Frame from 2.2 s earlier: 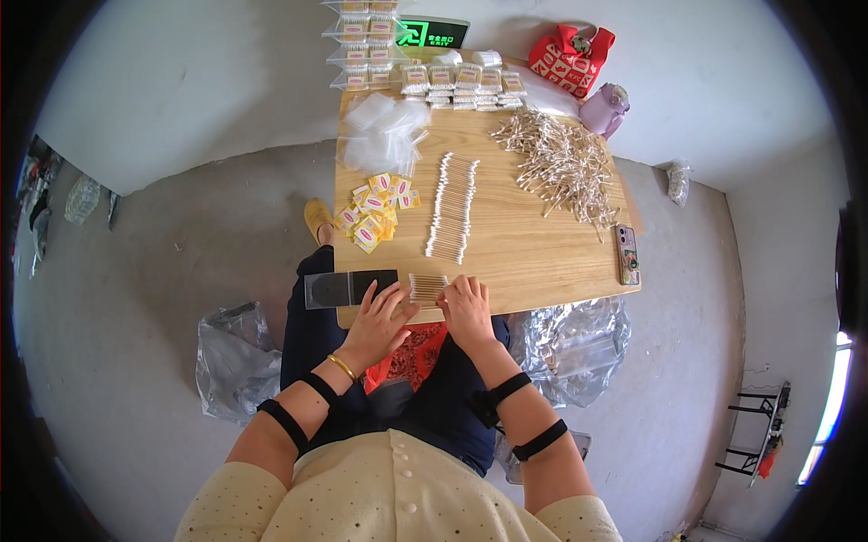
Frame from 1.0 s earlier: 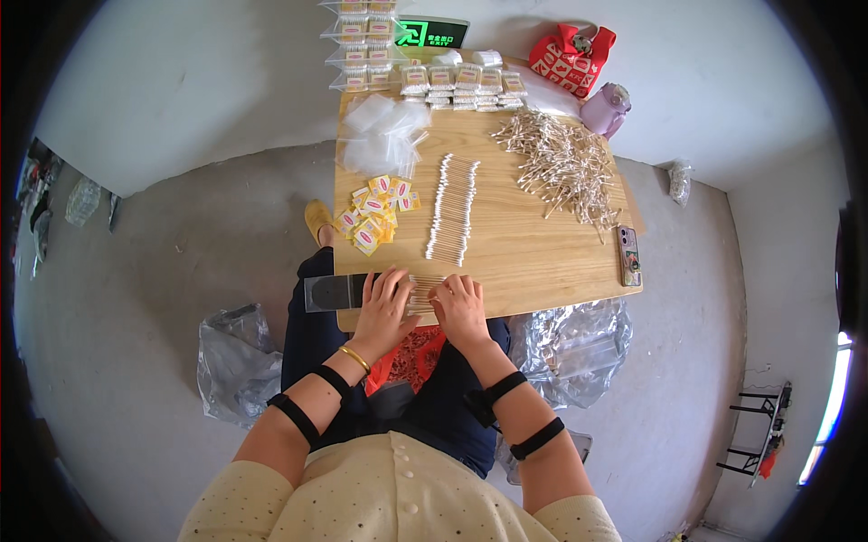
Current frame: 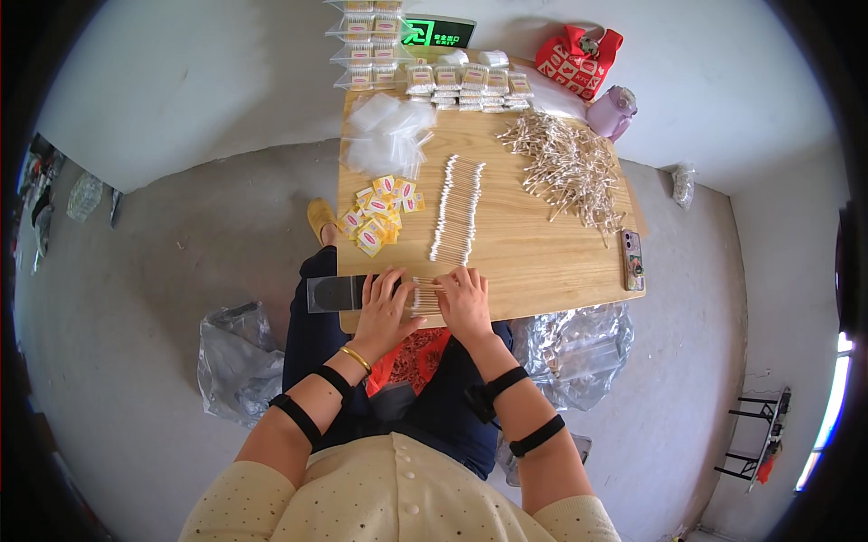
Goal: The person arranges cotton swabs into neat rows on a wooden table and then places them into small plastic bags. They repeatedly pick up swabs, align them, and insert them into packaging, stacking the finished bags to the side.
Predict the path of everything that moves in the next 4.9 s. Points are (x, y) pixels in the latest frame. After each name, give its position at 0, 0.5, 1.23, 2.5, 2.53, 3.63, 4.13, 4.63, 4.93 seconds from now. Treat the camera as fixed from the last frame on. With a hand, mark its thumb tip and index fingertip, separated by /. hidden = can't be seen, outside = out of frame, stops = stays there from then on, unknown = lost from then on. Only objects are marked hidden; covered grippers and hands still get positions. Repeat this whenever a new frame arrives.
yellow paper label: (369, 241) (369, 241) (372, 231) (426, 292) (427, 293) (426, 295) (422, 296) (401, 294) (389, 293)
bunch of cotton swabs: (429, 297) (432, 299) hidden (434, 296) (435, 296) (423, 296) (421, 299) (409, 293) (380, 289)
left hand: (422, 320)/(413, 284) (421, 320)/(422, 281) (376, 243)/(364, 232) (423, 287)/(414, 285) (423, 288)/(413, 286) (426, 316)/(405, 271) (427, 322)/(417, 277) (359, 294)/(346, 290) (354, 289)/(344, 285)

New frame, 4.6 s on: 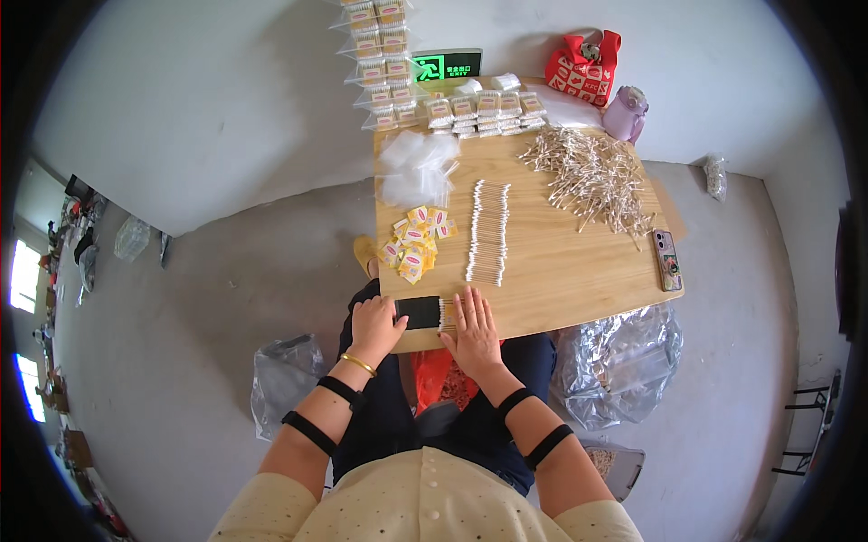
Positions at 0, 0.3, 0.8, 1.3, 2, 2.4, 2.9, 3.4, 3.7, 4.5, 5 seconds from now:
clear plastic bag: (380, 318) (387, 317) (399, 315) (395, 316) (390, 318) (387, 318) (376, 319) stops
yellow paper label: (443, 316) (431, 316) (412, 315) (403, 316) (391, 317) (392, 318) (382, 319) stops
bunch of cotton swabs: (450, 314) (423, 313) (411, 315) (403, 316) (392, 317) (392, 318) (382, 319) stops
left hand: (403, 319)/(391, 316) (398, 314)/(389, 311) (400, 315)/(392, 316) (401, 315)/(392, 315) (398, 318)/(380, 305) (391, 314)/(364, 302) (443, 315)/(439, 290) (479, 310)/(477, 275) (478, 312)/(477, 279) (475, 311)/(469, 284) (473, 310)/(467, 284)
right hand: (441, 334)/(458, 295) (420, 330)/(430, 293) (413, 329)/(418, 295) (394, 335)/(402, 298) (394, 343)/(411, 298) (411, 334)/(423, 294) (483, 318)/(489, 282) (480, 321)/(485, 286) (480, 320)/(484, 284) (482, 299)/(484, 271) (486, 289)/(486, 266)

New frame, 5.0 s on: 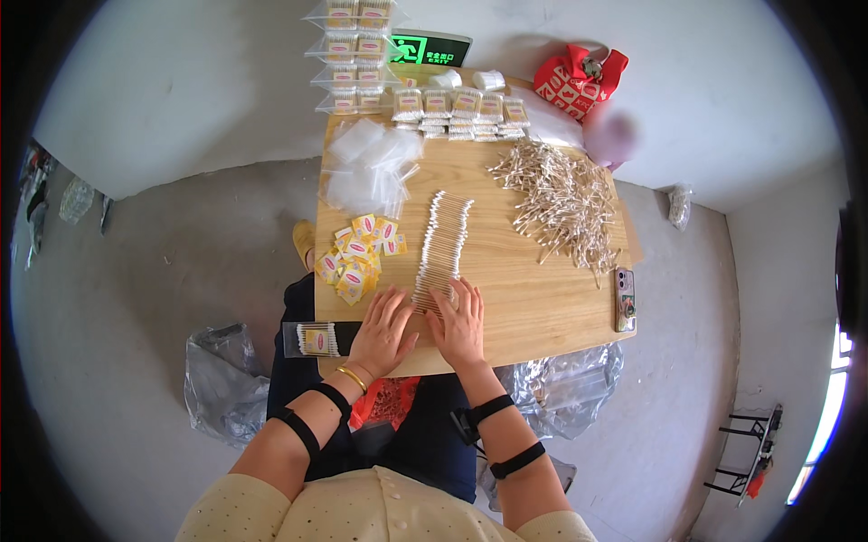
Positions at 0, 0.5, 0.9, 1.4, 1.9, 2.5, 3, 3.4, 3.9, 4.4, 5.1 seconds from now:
bunch of cotton swabs: (433, 293) (431, 292) (431, 293) (431, 294) (432, 317) (419, 315) (417, 312) (419, 314) (418, 313) hidden hidden
left hand: (415, 334)/(411, 306) (415, 334)/(411, 305) (414, 334)/(411, 306) (415, 334)/(412, 303) (424, 339)/(420, 298) (424, 339)/(405, 288) (411, 339)/(401, 294) (404, 327)/(399, 294) (406, 330)/(401, 303) (404, 336)/(398, 307) (401, 343)/(396, 314)
right hand: (431, 313)/(434, 288) (438, 300)/(434, 285) (443, 296)/(439, 280) (443, 293)/(438, 280) (447, 314)/(451, 288) (410, 334)/(436, 299) stops

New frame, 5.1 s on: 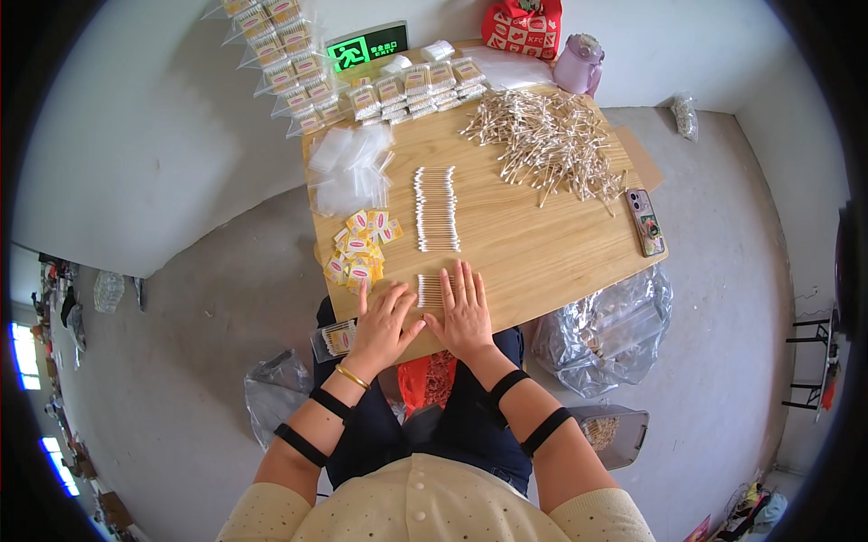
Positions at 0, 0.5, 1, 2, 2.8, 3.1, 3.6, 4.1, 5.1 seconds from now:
clear plastic bag: (335, 339) (335, 339) (335, 339) (350, 335) (356, 334) (351, 336) (352, 338) (336, 340) (336, 340)
yellow paper label: (340, 339) (340, 339) (340, 339) (351, 335) (357, 334) (355, 335) (355, 336) (340, 340) (340, 340)
bunch of cotton swabs: (340, 339) (340, 339) (340, 339) (352, 334) (357, 334) (355, 335) (355, 336) (340, 340) (340, 340)
bunch of cotton swabs: hidden hidden (433, 291) (398, 314) (379, 327) (372, 330) hidden hidden hidden
left hand: (423, 323)/(412, 296) (422, 328)/(414, 298) (422, 333)/(413, 300) (326, 318)/(334, 331) (331, 313)/(343, 331) (323, 317)/(330, 335) (319, 318)/(324, 329) (416, 296)/(406, 276) (440, 281)/(428, 248)

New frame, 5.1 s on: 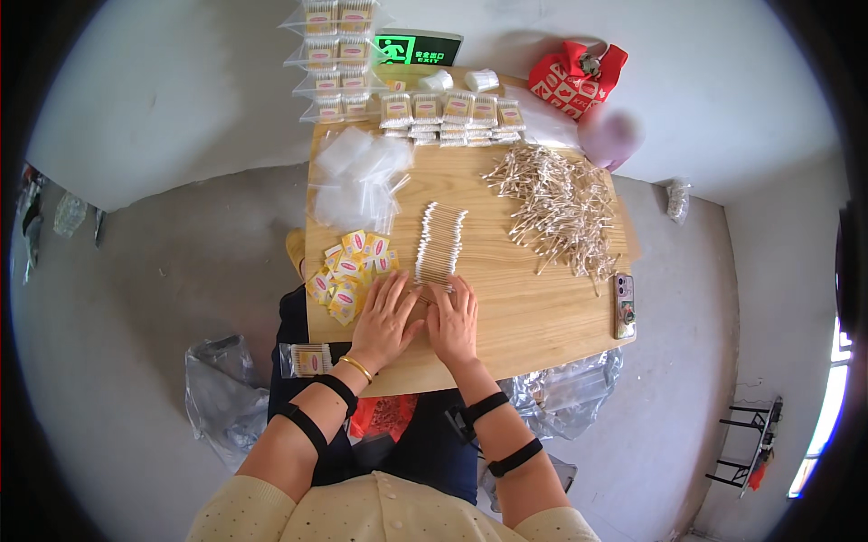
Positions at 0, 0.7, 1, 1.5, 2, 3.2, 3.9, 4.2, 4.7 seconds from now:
single cotton swab: hidden (428, 288) (427, 291) (398, 347) (383, 387) hidden hidden hidden hidden
left hand: (422, 321)/(418, 285) (422, 319)/(417, 287) (412, 310)/(402, 286) (385, 339)/(385, 337) (375, 384)/(375, 386) (402, 364)/(398, 355) stops
right hand: (431, 307)/(433, 283) (437, 288)/(437, 283) (435, 296)/(437, 291) (418, 365)/(409, 352) (395, 398)/(390, 392) (438, 311)/(438, 304) (440, 290)/(438, 284) (444, 289)/(437, 284) (443, 284)/(437, 277)

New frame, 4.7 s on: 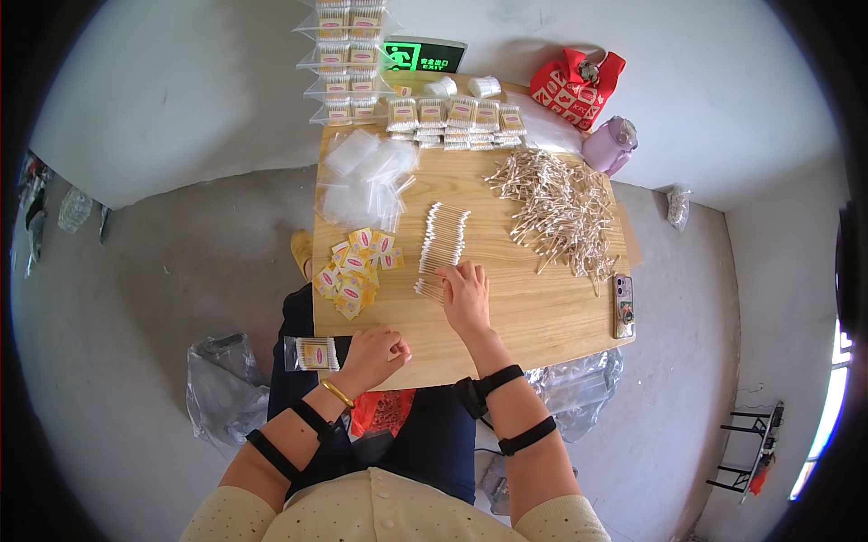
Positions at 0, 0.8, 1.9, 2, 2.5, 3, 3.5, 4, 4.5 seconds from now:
bunch of cotton swabs: (434, 276) (433, 282) (432, 297) (435, 298) (426, 300) (423, 299) (422, 296) (366, 341) (353, 346)
right hand: (446, 282)/(440, 275) (447, 278)/(440, 271) (451, 297)/(447, 280) (452, 311)/(456, 284) (418, 321)/(447, 287) (413, 320)/(441, 284) (413, 316)/(436, 280) (367, 356)/(373, 319) (350, 364)/(356, 326)

